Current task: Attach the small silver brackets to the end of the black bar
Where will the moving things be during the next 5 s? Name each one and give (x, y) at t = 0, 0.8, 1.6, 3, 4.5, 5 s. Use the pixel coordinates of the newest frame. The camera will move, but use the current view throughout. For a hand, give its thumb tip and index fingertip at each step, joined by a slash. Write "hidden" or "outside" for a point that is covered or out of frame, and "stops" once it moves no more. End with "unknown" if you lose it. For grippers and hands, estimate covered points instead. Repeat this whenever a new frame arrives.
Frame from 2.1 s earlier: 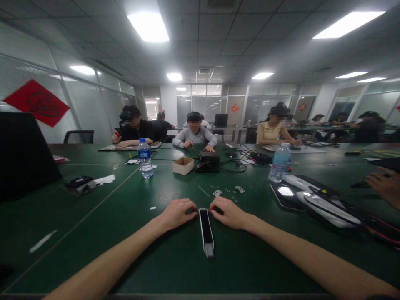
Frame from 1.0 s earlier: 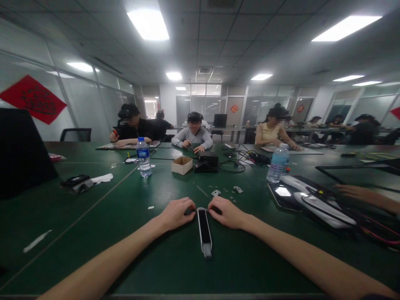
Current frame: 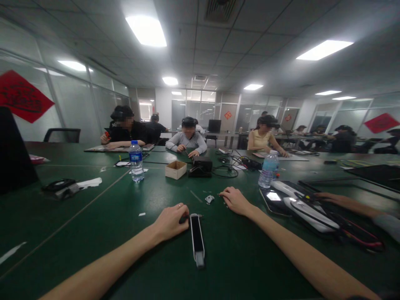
left hand: (187, 221)/(188, 218) (187, 221)/(188, 219) (187, 221)/(188, 218) (187, 221)/(188, 218) (195, 228)/(197, 229) (180, 220)/(182, 217)
right hand: (224, 197)/(220, 196) (224, 202)/(226, 202) (209, 215)/(206, 215) (206, 218)/(204, 218) (198, 224)/(199, 222) (204, 212)/(204, 214)

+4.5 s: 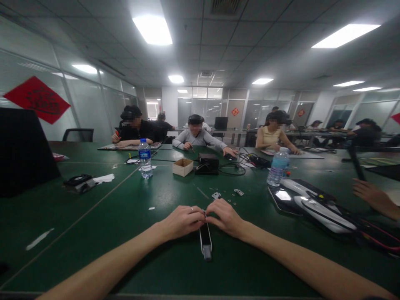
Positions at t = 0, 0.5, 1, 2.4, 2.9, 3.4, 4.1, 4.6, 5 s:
left hand: (202, 222)/(204, 223) (187, 214)/(189, 212) (191, 216)/(193, 213) (193, 216)/(196, 212) stops
right hand: (205, 219)/(206, 216) (211, 207)/(211, 209) (211, 213)/(211, 215) (211, 214)/(211, 215) (211, 213)/(211, 215) (210, 213)/(210, 215) (232, 192)/(227, 188) (228, 194)/(229, 196) (229, 198)/(231, 197)

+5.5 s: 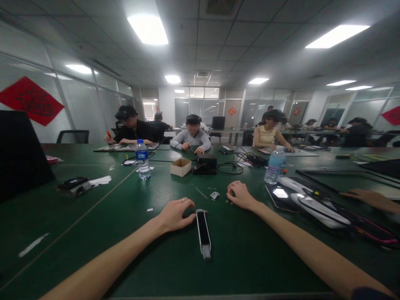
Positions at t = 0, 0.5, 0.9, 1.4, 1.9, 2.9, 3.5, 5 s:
left hand: (195, 215)/(194, 209) (202, 218)/(203, 214) (201, 216)/(201, 214) (192, 216)/(193, 213) stops
right hand: (228, 194)/(230, 196) (201, 212)/(202, 214) (201, 215)/(201, 216) (208, 208)/(208, 209) (209, 212)/(209, 214) stops

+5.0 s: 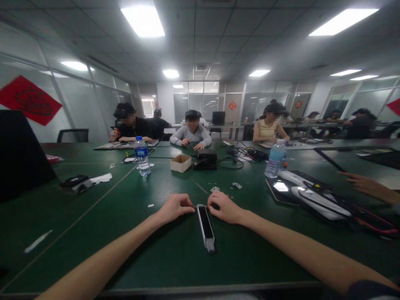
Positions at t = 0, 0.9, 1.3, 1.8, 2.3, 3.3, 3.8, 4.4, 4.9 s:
small silver bracket: (214, 189) (214, 189) (214, 189) (215, 190) (208, 191) (187, 208) (188, 209) (192, 210) hidden
left hand: (195, 211)/(191, 209) (197, 212)/(194, 208) (196, 212)/(198, 208) (192, 210)/(195, 208) (191, 201)/(192, 203) (186, 203)/(189, 203) (189, 202)/(190, 203) (190, 205)/(193, 205) (191, 210)/(192, 209)
right hand: (209, 208)/(210, 210) (209, 207)/(209, 210) (209, 207)/(209, 209) (221, 192)/(217, 188) (215, 193)/(211, 193) (211, 207)/(211, 209) (210, 208)/(211, 211) (209, 208)/(210, 211) (219, 191)/(220, 189)

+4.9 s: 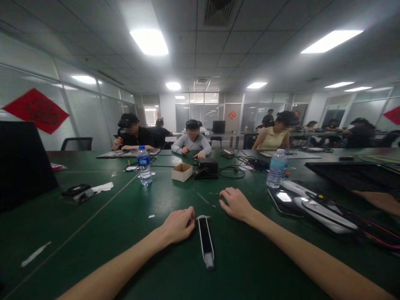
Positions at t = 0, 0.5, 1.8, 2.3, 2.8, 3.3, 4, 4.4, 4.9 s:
small silver bracket: (237, 194) (236, 194) (213, 220) stops
right hand: (221, 201)/(222, 199) (239, 194)/(240, 196) (210, 224)/(209, 216) (215, 211)/(213, 207) (235, 199)/(233, 200) (227, 201)/(224, 201) (223, 205)/(220, 202) (223, 206)/(221, 208) (222, 209)/(217, 209)

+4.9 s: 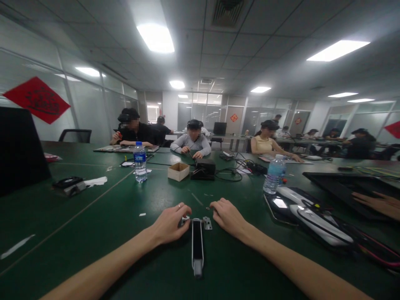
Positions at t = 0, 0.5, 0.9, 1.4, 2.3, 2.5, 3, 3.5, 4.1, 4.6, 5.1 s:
small silver bracket: (186, 219) (189, 228) (186, 225) stops
left hand: (189, 220)/(191, 216) (199, 230)/(197, 225) (192, 225)/(194, 226) (185, 220)/(187, 220) (187, 223)/(190, 222) stops
right hand: (215, 212)/(210, 211) (201, 226)/(200, 226) (203, 223)/(200, 222) (210, 222)/(209, 222) (208, 223)/(207, 222) (213, 210)/(208, 208) (212, 211)/(210, 212) (210, 221)/(206, 222) stops

